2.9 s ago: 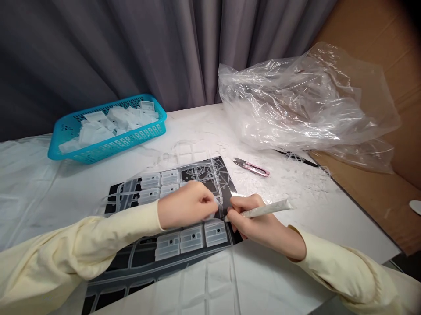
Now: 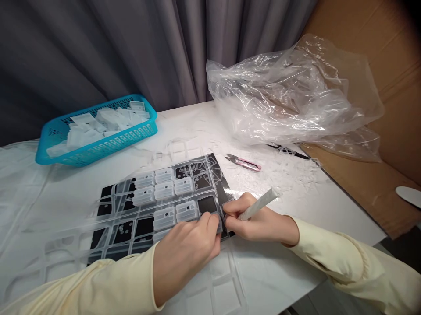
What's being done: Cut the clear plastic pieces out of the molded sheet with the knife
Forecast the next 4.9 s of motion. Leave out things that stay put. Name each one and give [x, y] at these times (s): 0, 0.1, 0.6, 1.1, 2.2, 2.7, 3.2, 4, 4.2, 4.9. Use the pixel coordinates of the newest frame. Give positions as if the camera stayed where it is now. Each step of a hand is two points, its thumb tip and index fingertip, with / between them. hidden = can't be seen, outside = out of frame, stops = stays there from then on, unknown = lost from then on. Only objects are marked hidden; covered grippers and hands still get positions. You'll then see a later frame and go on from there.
craft knife with white wrapped handle: [255, 207] [255, 208] [258, 212] [257, 211] [255, 203] [245, 221] [244, 222] [249, 237] [247, 234] [242, 221]
small clear plastic piece: [216, 226] [216, 226] [214, 223] [209, 216] [103, 117] hidden hidden hidden hidden hidden
left hand: [212, 231]/[212, 235] [212, 231]/[213, 234] [218, 234]/[215, 246] [210, 223]/[199, 242] [103, 125]/[95, 135] [191, 224]/[186, 231] [209, 242]/[192, 245] [205, 237]/[196, 250] [202, 239]/[197, 249] [205, 238]/[193, 252]
right hand: [234, 222]/[249, 220] [233, 221]/[249, 219] [233, 224]/[250, 222] [233, 224]/[249, 220] [226, 215]/[242, 222] [213, 230]/[232, 242] [215, 230]/[231, 240] [217, 238]/[233, 243] [216, 240]/[232, 243] [215, 229]/[231, 235]

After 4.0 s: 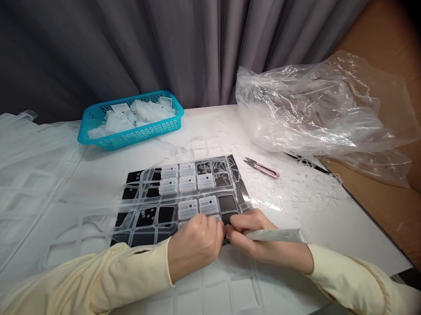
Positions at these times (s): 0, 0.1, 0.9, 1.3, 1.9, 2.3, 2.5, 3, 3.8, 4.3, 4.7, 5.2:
craft knife with white wrapped handle: [268, 235] [266, 233] [262, 219] [262, 208] [259, 205] [257, 210] [257, 211] [257, 214] [257, 202] [257, 206] [257, 211] [260, 206]
left hand: [221, 230]/[212, 240] [218, 231]/[212, 239] [222, 230]/[209, 242] [211, 221]/[213, 223] [215, 212]/[220, 219] [218, 213]/[216, 219] [218, 213]/[215, 221] [220, 219]/[220, 220] [221, 228]/[225, 222] [222, 228]/[225, 224] [223, 235]/[225, 230] [223, 236]/[226, 226]
right hand: [235, 232]/[252, 238] [234, 233]/[251, 238] [233, 223]/[250, 231] [228, 203]/[243, 217] [227, 203]/[240, 216] [228, 203]/[240, 216] [229, 204]/[244, 214] [230, 204]/[246, 213] [230, 201]/[241, 214] [229, 207]/[242, 218] [231, 209]/[245, 218] [232, 211]/[244, 218]

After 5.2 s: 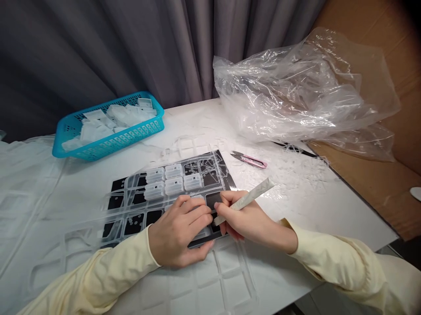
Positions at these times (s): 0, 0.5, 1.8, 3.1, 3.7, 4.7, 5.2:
craft knife with white wrapped handle: [245, 201] [244, 212] [251, 196] [231, 229] [234, 227] [240, 216] [245, 216]
clear molded plastic sheet: [159, 227] [159, 227] [160, 227] [144, 248] [150, 247] stops
small clear plastic piece: [202, 231] [202, 231] [202, 231] [194, 220] [201, 218] stops
left hand: [210, 237]/[213, 226] [215, 243]/[206, 234] [198, 237]/[213, 214] [193, 222]/[204, 218] [191, 233]/[207, 215] [189, 233]/[207, 216] [191, 232]/[210, 217]
right hand: [217, 210]/[229, 216] [217, 215]/[231, 223] [223, 203]/[235, 211] [196, 224]/[215, 243] [199, 223]/[216, 240] [214, 217]/[227, 232] [219, 217]/[231, 228]

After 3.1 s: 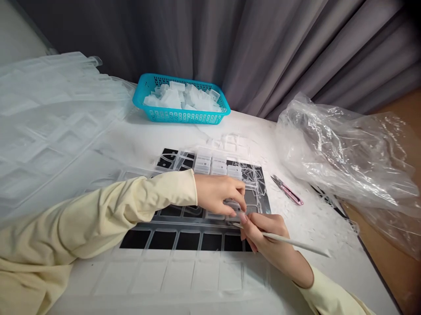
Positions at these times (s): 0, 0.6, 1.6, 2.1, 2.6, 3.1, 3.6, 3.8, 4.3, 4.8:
craft knife with white wrapped handle: [280, 238] [283, 238] [289, 231] [292, 233] [292, 232] [294, 230] [274, 266] [264, 258] [267, 253] [296, 231]
small clear plastic piece: [233, 213] [235, 214] [235, 214] [235, 214] [234, 211] [236, 209] [236, 212] [235, 212] [236, 201] [243, 197]
left hand: [235, 214]/[246, 216] [222, 223]/[246, 214] [223, 222]/[245, 215] [227, 222]/[248, 217] [226, 217]/[242, 217] [226, 212]/[244, 212] [222, 220]/[256, 210] [224, 222]/[255, 195] [239, 231]/[248, 180] [235, 235]/[246, 178]
right hand: [242, 217]/[251, 244] [241, 218]/[254, 242] [255, 220]/[267, 239] [259, 222]/[272, 238] [259, 221]/[273, 237] [258, 218]/[275, 235] [240, 233]/[239, 233] [240, 225]/[238, 226] [244, 216]/[243, 226] [254, 198]/[270, 212]

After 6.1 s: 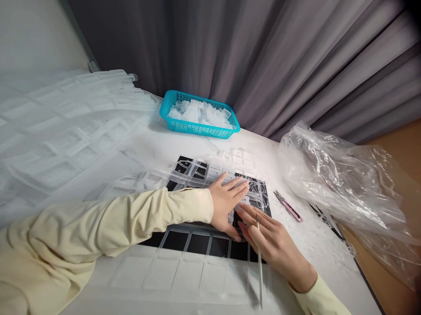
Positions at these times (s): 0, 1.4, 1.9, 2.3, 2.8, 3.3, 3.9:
craft knife with white wrapped handle: [260, 261] [325, 224] [260, 84] [280, 202] [271, 220] [272, 224] [273, 227]
small clear plastic piece: [245, 206] [279, 202] hidden hidden hidden hidden hidden
left hand: [241, 234]/[250, 189] [241, 238]/[250, 190] [238, 241]/[249, 187] [224, 207]/[217, 208] [226, 221]/[226, 219] [230, 220]/[223, 220] [234, 220]/[225, 228]
right hand: [247, 230]/[248, 241] [284, 195]/[304, 205] [252, 84]/[256, 90] [251, 199]/[255, 213] [241, 212]/[253, 224] [239, 215]/[253, 230] [242, 220]/[257, 232]

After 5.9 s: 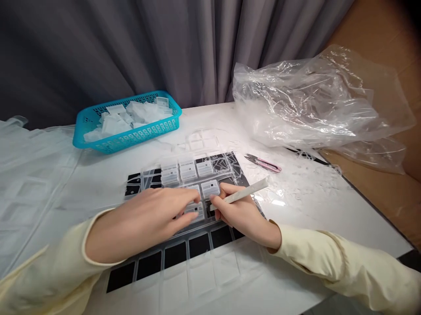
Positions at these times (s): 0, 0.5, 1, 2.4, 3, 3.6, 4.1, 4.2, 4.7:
craft knife with white wrapped handle: [241, 194] [238, 192] [237, 210] [239, 203] [240, 206] [239, 201] stops
left hand: [197, 215]/[192, 216] [193, 219]/[204, 207] [205, 230]/[213, 196] [206, 221]/[213, 192] [201, 218]/[209, 207] [195, 221]/[205, 224] [195, 221]/[208, 222] [195, 220]/[208, 223] [195, 221]/[204, 224]
right hand: [212, 197]/[226, 208] [206, 190]/[222, 204] [208, 201]/[219, 211] [215, 209]/[226, 218] [218, 207]/[229, 216] [216, 203]/[227, 216] [206, 198]/[213, 214] [206, 198]/[212, 214] [207, 197]/[222, 214]

